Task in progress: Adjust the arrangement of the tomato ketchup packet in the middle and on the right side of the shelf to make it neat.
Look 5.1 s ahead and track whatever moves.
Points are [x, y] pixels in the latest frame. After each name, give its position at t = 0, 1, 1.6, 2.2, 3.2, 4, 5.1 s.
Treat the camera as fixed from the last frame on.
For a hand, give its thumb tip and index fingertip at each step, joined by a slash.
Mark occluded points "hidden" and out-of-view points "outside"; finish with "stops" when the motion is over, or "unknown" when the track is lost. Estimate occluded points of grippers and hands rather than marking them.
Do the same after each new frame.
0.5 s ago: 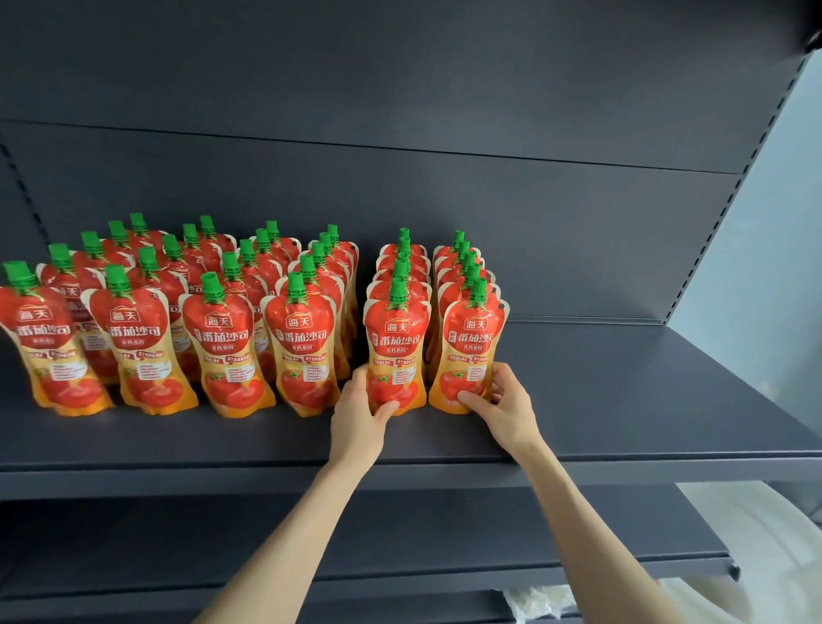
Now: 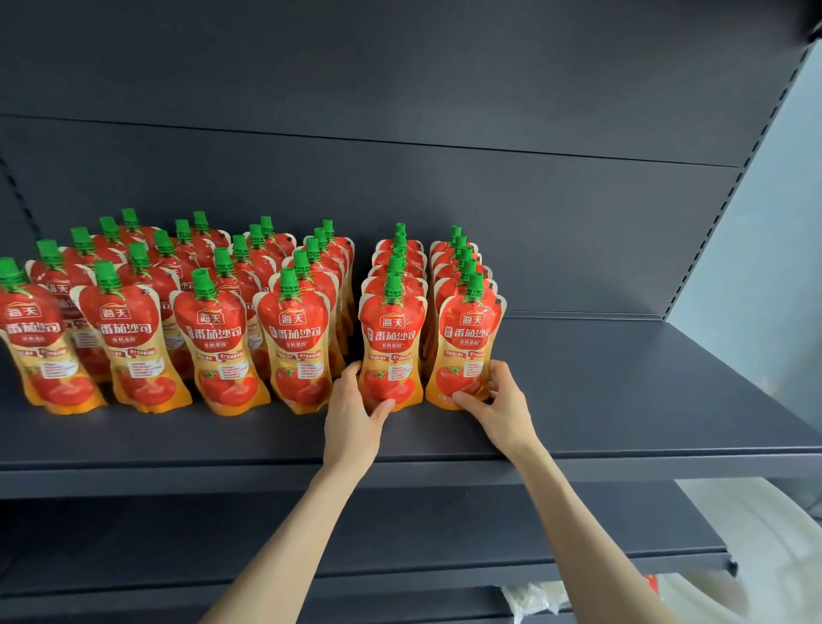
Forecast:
red ketchup pouch with green cap: [220, 349] [220, 349] [220, 349] [220, 349] [234, 345] stops
left hand: [394, 393]/[362, 360] [392, 395]/[361, 360] [339, 418]/[329, 398] [221, 394]/[179, 357] [233, 391]/[198, 361] [239, 389]/[202, 359] [240, 389]/[201, 359]
right hand: [453, 388]/[473, 364] [458, 390]/[472, 368] [456, 410]/[461, 390] [281, 387]/[310, 357] [298, 396]/[321, 374] [294, 392]/[323, 362] [293, 391]/[322, 363]

